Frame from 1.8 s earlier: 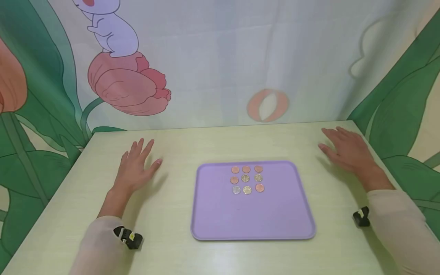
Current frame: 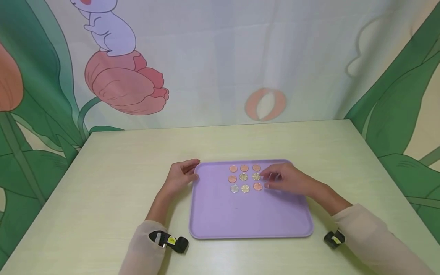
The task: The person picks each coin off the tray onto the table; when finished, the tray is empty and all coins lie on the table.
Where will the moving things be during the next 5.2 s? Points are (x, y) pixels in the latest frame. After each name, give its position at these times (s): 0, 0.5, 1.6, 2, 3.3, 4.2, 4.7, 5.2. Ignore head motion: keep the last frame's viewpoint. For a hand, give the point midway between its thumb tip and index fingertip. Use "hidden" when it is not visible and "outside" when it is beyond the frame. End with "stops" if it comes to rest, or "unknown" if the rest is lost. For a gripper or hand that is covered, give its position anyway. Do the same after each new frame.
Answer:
copper coin: (258, 186) (258, 186) (258, 188) (258, 187) (260, 188) (286, 162) (308, 162) (308, 163)
right hand: (260, 178) (259, 184) (256, 184) (256, 184) (255, 187) (280, 161) (300, 161) (300, 162)

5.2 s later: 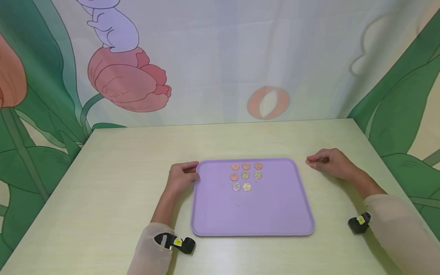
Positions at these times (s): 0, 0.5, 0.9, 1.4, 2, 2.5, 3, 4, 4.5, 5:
gold coin: (258, 175) (258, 175) (258, 175) (258, 175) (258, 175) (258, 175) (258, 175) (259, 175) (264, 168) (277, 160)
right hand: (302, 161) (301, 160) (302, 158) (299, 158) (275, 157) (258, 163) (256, 172) (257, 170) (263, 164) (275, 157)

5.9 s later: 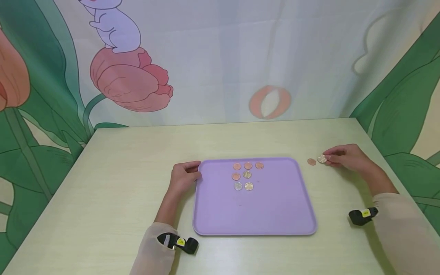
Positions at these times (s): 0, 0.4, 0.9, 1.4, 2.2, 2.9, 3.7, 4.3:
right hand: (317, 155) (318, 158) (319, 158) (318, 157) (319, 158) (319, 157) (297, 152) (268, 154)

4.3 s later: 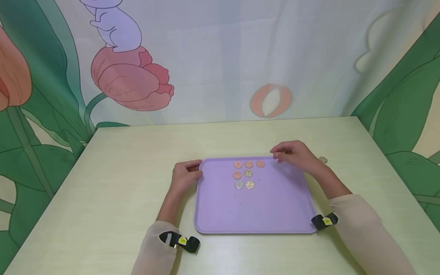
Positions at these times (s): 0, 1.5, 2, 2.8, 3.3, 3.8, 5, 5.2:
copper coin: (261, 164) (262, 168) (262, 168) (263, 167) (286, 153) (325, 152) (334, 158) (333, 158)
right hand: (269, 154) (259, 166) (258, 168) (259, 167) (281, 154) (315, 151) (324, 156) (324, 156)

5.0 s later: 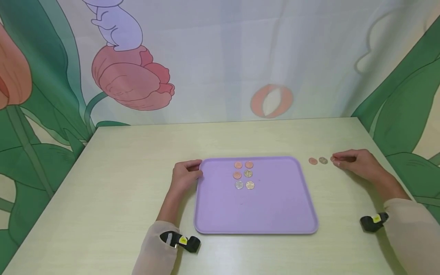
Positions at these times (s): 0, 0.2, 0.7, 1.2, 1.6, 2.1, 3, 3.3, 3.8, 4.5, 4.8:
right hand: (324, 156) (324, 156) (324, 157) (327, 157) (328, 155) (301, 158) (257, 177) (251, 180) (248, 183) stops

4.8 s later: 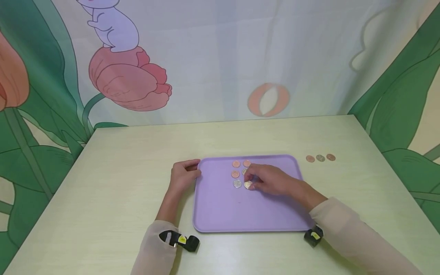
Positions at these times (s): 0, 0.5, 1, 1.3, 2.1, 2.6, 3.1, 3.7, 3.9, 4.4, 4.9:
gold coin: (248, 185) (249, 184) (251, 185) (252, 185) (257, 177) (272, 169) (296, 164) (319, 170) (317, 169) (315, 169) (313, 167)
right hand: (246, 182) (245, 184) (248, 184) (249, 184) (253, 176) (268, 169) (290, 165) (312, 169) (310, 168) stops

